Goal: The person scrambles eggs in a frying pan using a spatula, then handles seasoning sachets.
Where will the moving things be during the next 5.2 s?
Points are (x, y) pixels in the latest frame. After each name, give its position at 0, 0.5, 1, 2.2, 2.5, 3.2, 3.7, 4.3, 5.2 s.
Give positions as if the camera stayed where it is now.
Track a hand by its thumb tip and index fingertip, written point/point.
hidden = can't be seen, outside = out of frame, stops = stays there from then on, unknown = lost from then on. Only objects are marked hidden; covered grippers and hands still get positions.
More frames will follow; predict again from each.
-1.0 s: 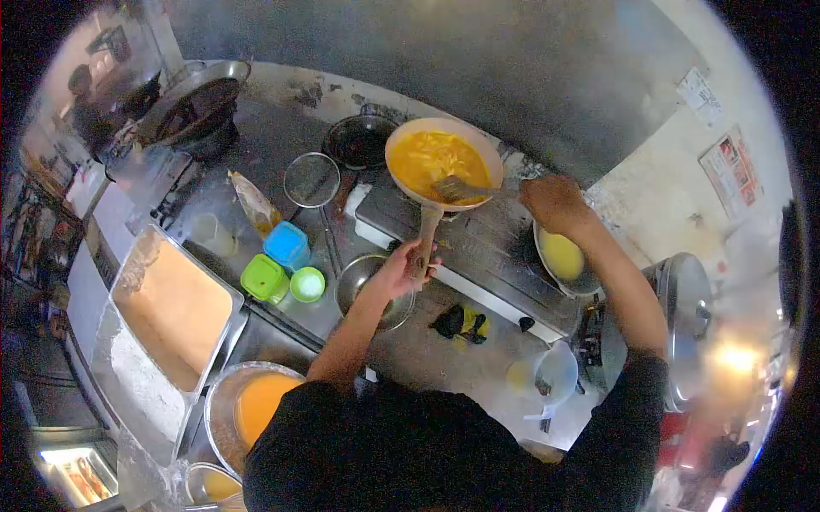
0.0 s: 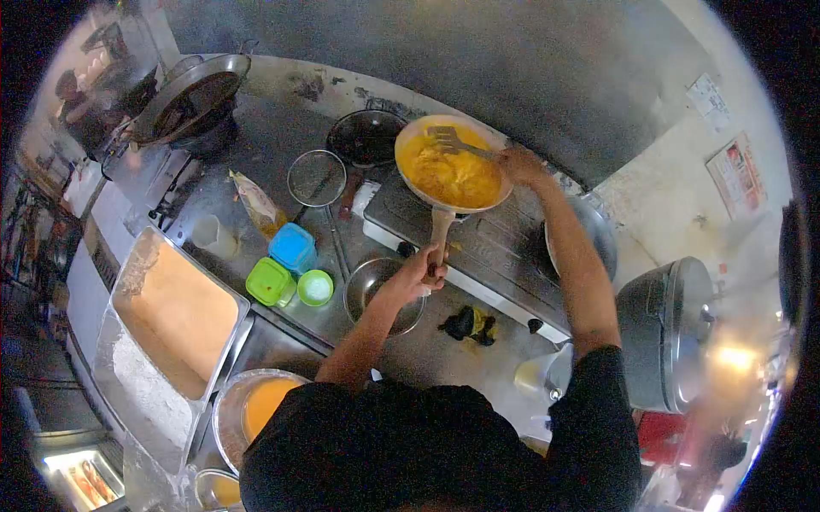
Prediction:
slotted spatula: (469, 148) (515, 197) hidden (456, 191) (458, 163) (461, 192) (427, 161) (496, 143) (502, 159)
right hand: (495, 163)/(499, 163) (542, 213)/(543, 213) (487, 177)/(484, 175) (477, 216)/(480, 216) (473, 181)/(473, 184) (499, 212)/(497, 209) (434, 201)/(439, 198) (528, 167)/(528, 166) (510, 197)/(510, 191)

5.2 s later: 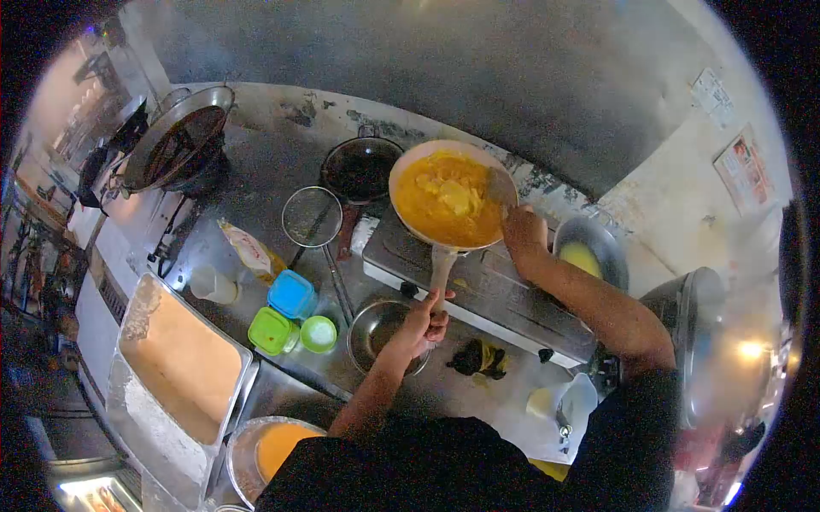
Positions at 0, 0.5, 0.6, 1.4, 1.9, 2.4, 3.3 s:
slotted spatula: (502, 192) (472, 172) (482, 176) (455, 226) (529, 258) (610, 508) hidden
left hand: (433, 288)/(452, 298) (436, 288)/(445, 308) (434, 287)/(444, 307) (436, 285)/(444, 307) (391, 299)/(393, 286) outside outside
right hand: (513, 230)/(513, 223) (508, 184)/(503, 176) (524, 183)/(520, 177) (463, 253)/(462, 244) (485, 307)/(500, 284) outside outside

